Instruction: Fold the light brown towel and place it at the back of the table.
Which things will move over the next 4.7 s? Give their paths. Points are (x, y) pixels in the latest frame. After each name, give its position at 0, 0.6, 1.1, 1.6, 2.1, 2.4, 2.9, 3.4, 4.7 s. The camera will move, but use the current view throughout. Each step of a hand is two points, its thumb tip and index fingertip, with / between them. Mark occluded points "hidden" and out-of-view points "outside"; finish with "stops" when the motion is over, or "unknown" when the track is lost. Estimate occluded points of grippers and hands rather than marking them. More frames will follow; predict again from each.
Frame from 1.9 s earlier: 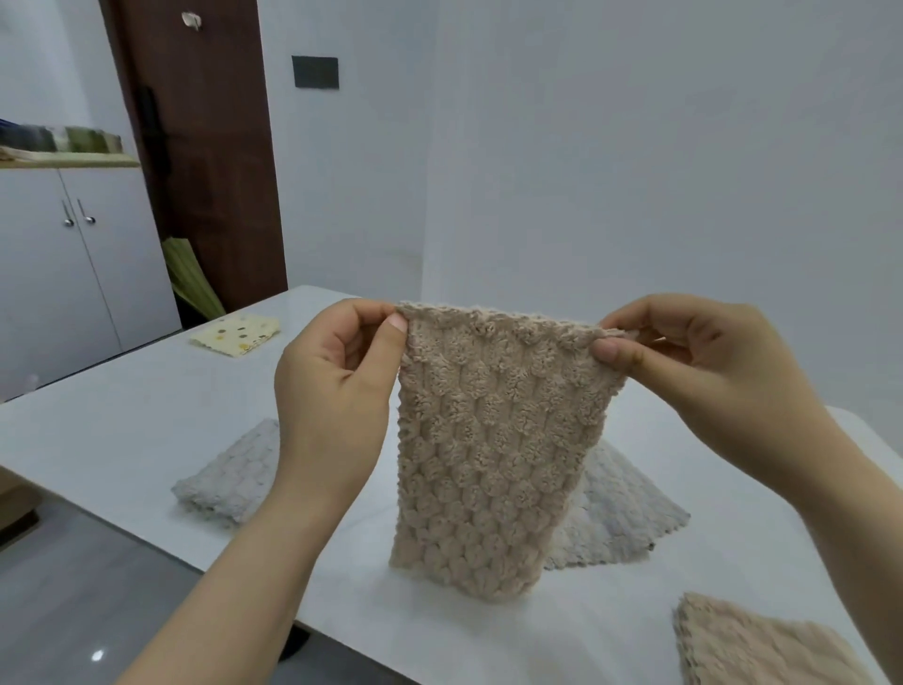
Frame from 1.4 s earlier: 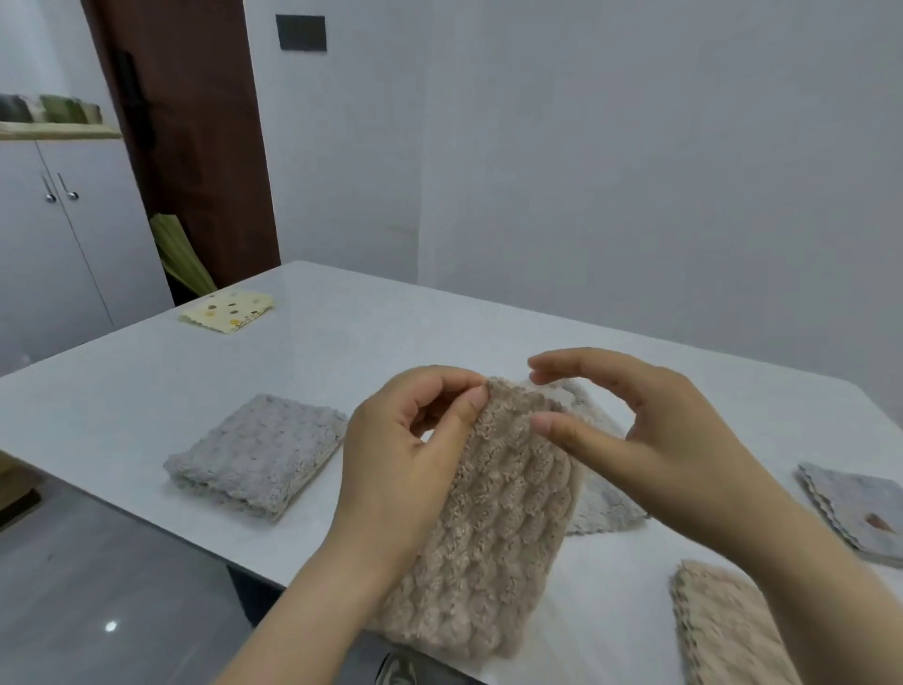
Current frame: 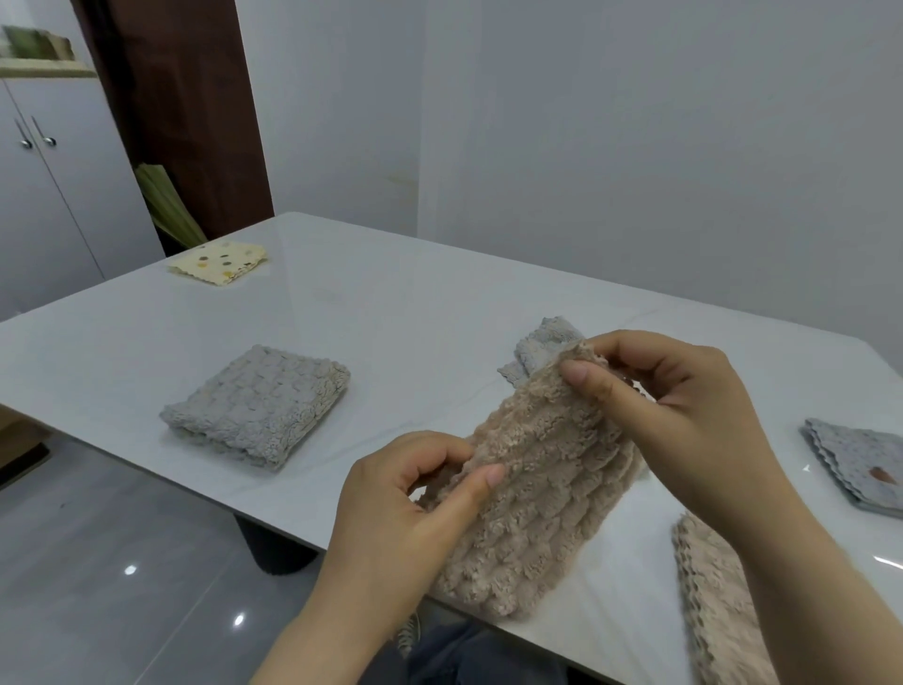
light brown textured towel: (536, 480) (550, 453) (531, 444) (510, 500) (512, 498) (509, 492) (501, 490) (474, 501) (457, 514)
left hand: (511, 473)/(492, 476) (474, 518)/(442, 534) (416, 440)/(332, 480) (392, 441)/(387, 453) (380, 448)/(364, 438) (374, 433)/(366, 442) (418, 424)/(415, 420) (450, 442)/(447, 429) (445, 433)/(447, 429)
right hand: (568, 367)/(562, 380) (617, 317)/(612, 334) (681, 313)/(672, 332) (643, 401)/(638, 423) (645, 401)/(640, 420) (639, 399)/(635, 421) (586, 407)/(584, 419) (505, 444)/(489, 412) (453, 447)/(482, 447)

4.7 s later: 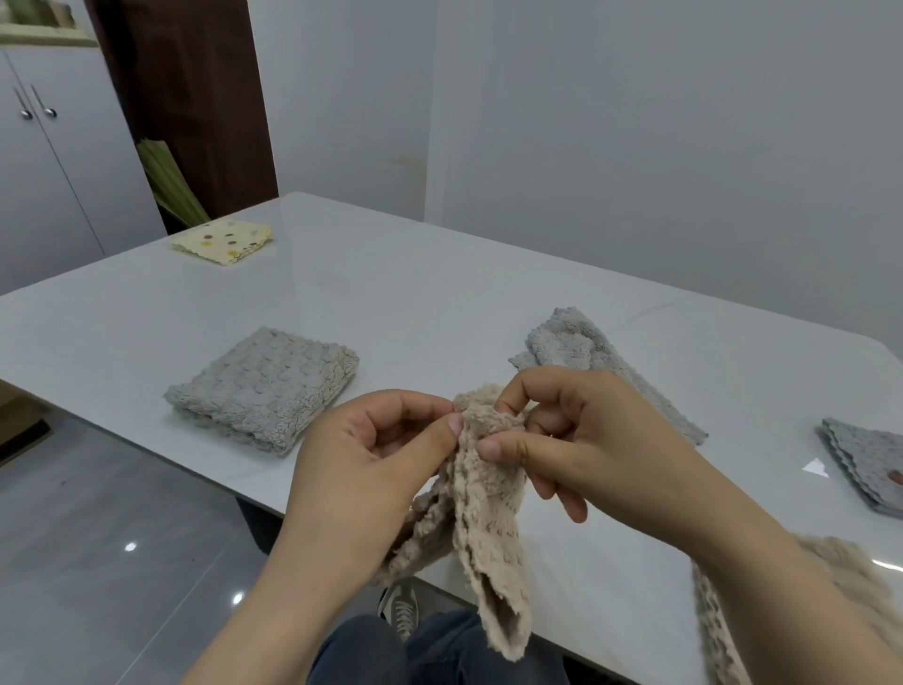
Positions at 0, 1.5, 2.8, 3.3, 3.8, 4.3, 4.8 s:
light brown textured towel: (480, 508) (445, 484) (450, 485) (463, 487) (455, 412) (446, 317) (424, 265)
left hand: (467, 424)/(469, 419) (398, 404)/(402, 383) (394, 418)/(363, 393) (420, 470)/(422, 443) (431, 429)/(409, 361) (425, 338)/(417, 270) (403, 279)/(407, 234)
right hand: (476, 439)/(506, 440) (516, 456)/(556, 447) (496, 427)/(485, 436) (505, 453)/(530, 486) (503, 386)/(527, 337) (474, 324)/(475, 294) (435, 276)/(453, 243)

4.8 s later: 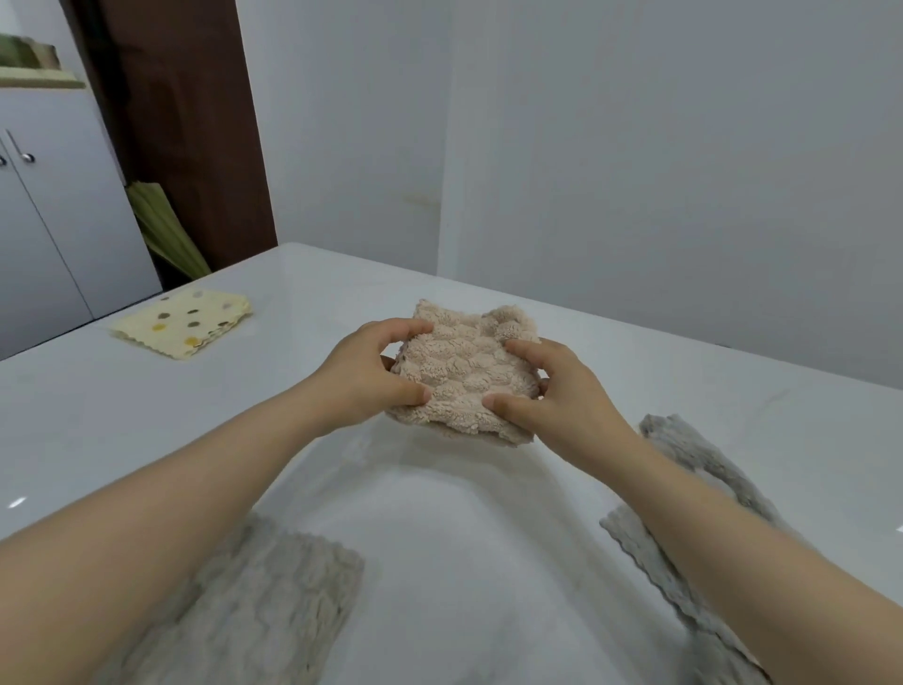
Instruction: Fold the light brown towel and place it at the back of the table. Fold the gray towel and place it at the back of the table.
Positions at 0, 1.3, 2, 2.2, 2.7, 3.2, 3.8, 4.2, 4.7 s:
light brown textured towel: (463, 370) (437, 305) (437, 301) (441, 310) stops
gray textured towel: (698, 494) (698, 494) (698, 494) (698, 494) (698, 494) (698, 494) (677, 507) (654, 544) (647, 549)
left hand: (432, 395)/(435, 322) (404, 303)/(404, 285) (410, 297)/(404, 284) (419, 299)/(412, 284) (528, 488)/(527, 455) outside outside outside outside
right hand: (482, 394)/(504, 334) (443, 309)/(465, 283) (473, 300)/(487, 287) (499, 318)/(505, 301) (668, 576)/(665, 530) outside outside outside outside

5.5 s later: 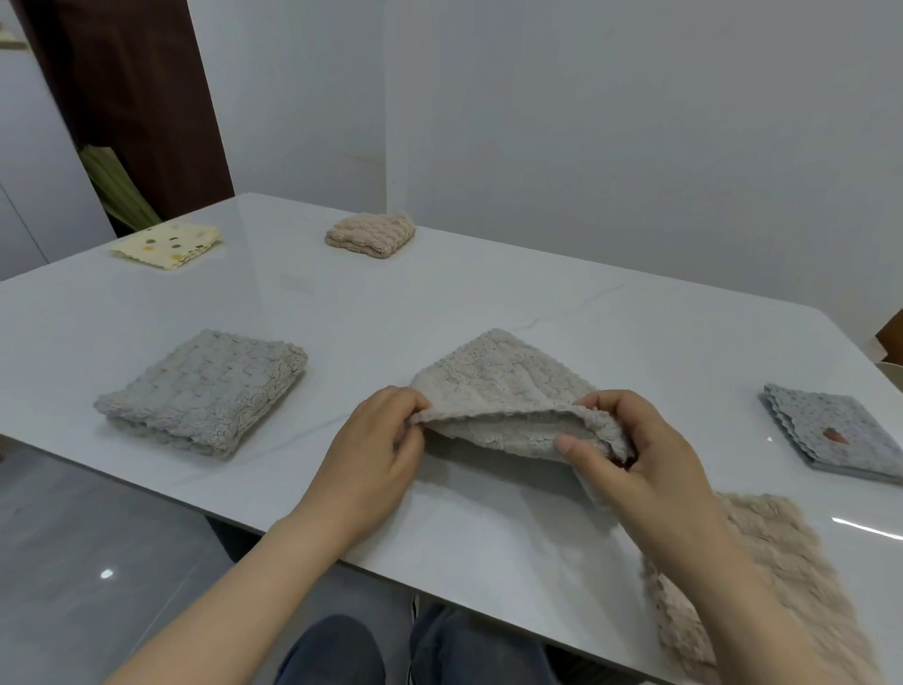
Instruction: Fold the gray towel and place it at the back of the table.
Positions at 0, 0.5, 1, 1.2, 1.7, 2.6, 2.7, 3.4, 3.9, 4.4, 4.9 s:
gray textured towel: (508, 398) (509, 429) (510, 419) (504, 422) (490, 433) (512, 351) (509, 352) (502, 471) (498, 523) stops
left hand: (418, 421)/(432, 424) (399, 389)/(385, 413) (402, 363)/(399, 362) (396, 375)/(400, 370) (405, 396)/(422, 386) (337, 163)/(366, 179) (323, 104)/(358, 123) (381, 318)/(400, 326) (421, 402)/(421, 402) (398, 420)/(394, 418) (395, 401)/(404, 401)
right hand: (560, 436)/(571, 416) (621, 370)/(622, 412) (611, 352)/(603, 352) (602, 357)/(596, 331) (556, 421)/(512, 385) (679, 215)/(706, 192) (724, 173)/(759, 134) (599, 341)/(586, 290) (488, 417)/(470, 391) (431, 416)/(454, 423) (418, 396)/(434, 402)

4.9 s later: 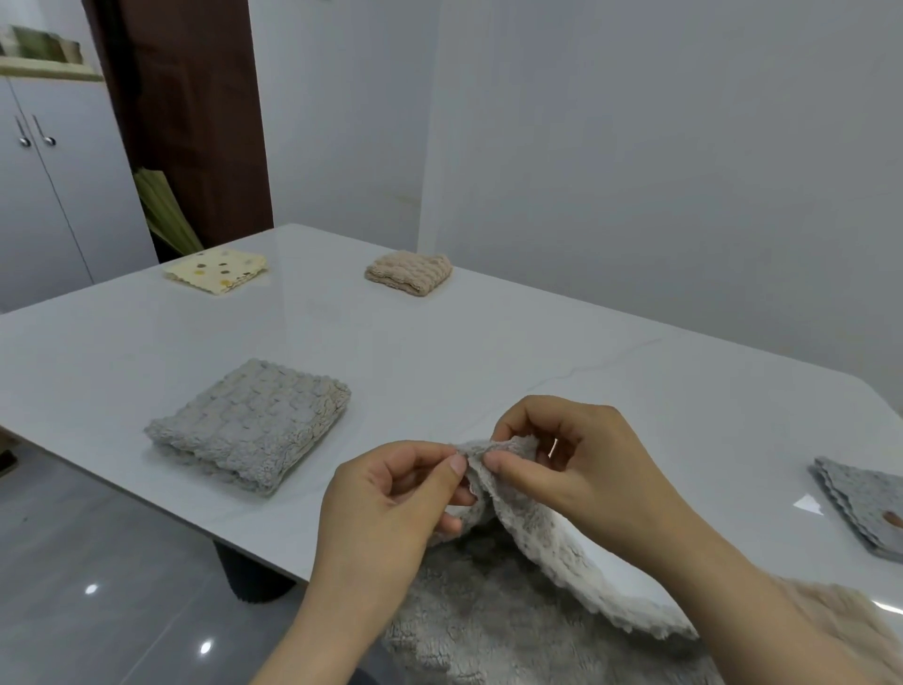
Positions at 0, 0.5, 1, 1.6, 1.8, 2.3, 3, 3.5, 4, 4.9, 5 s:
gray textured towel: (515, 579) (513, 578) (501, 575) (479, 509) (489, 501) (444, 511) (477, 494) (499, 498) (531, 499) (554, 475) (546, 466)
left hand: (461, 456)/(473, 459) (475, 451)/(487, 454) (451, 425)/(459, 440) (397, 339)/(406, 352) (407, 325)/(417, 339) (460, 310)/(474, 318) (519, 295)/(530, 302) (524, 391)/(497, 371) (542, 421)/(515, 429) (452, 475)/(438, 501) (441, 460)/(425, 497)
right hand: (487, 454)/(504, 463) (485, 451)/(502, 459) (490, 471)/(519, 466) (550, 372)/(552, 373) (567, 365)/(563, 307) (540, 360)/(522, 318) (546, 346)/(521, 309) (559, 335)/(551, 339) (586, 324)/(585, 339) (662, 303)/(656, 330) (664, 307)/(661, 334)

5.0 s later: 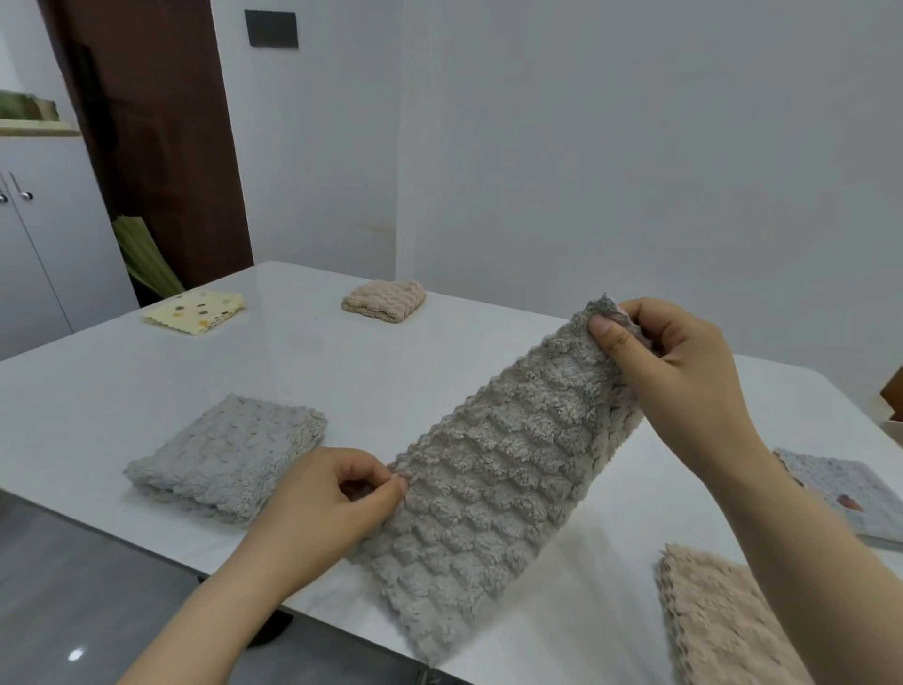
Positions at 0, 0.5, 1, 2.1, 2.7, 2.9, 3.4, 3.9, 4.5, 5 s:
gray textured towel: (501, 473) (506, 471) (491, 495) (477, 488) (462, 512) (462, 525) (441, 525) (427, 528) (421, 527) (433, 536)
left hand: (407, 476)/(392, 513) (383, 453)/(371, 488) (382, 453)/(366, 470) (437, 427)/(442, 421) (455, 460)/(461, 447) (440, 470)/(452, 453) (422, 461)/(426, 446) (429, 468)/(420, 449) (384, 449)/(393, 440) (366, 455)/(374, 437)
right hand: (592, 320)/(594, 344) (615, 342)/(626, 370) (603, 392)/(614, 418) (521, 433)/(526, 447) (515, 461)/(479, 439) (486, 486)/(460, 438) (450, 471)/(481, 464) (430, 454)/(447, 465) (472, 476)/(505, 490) (473, 467)/(513, 482)

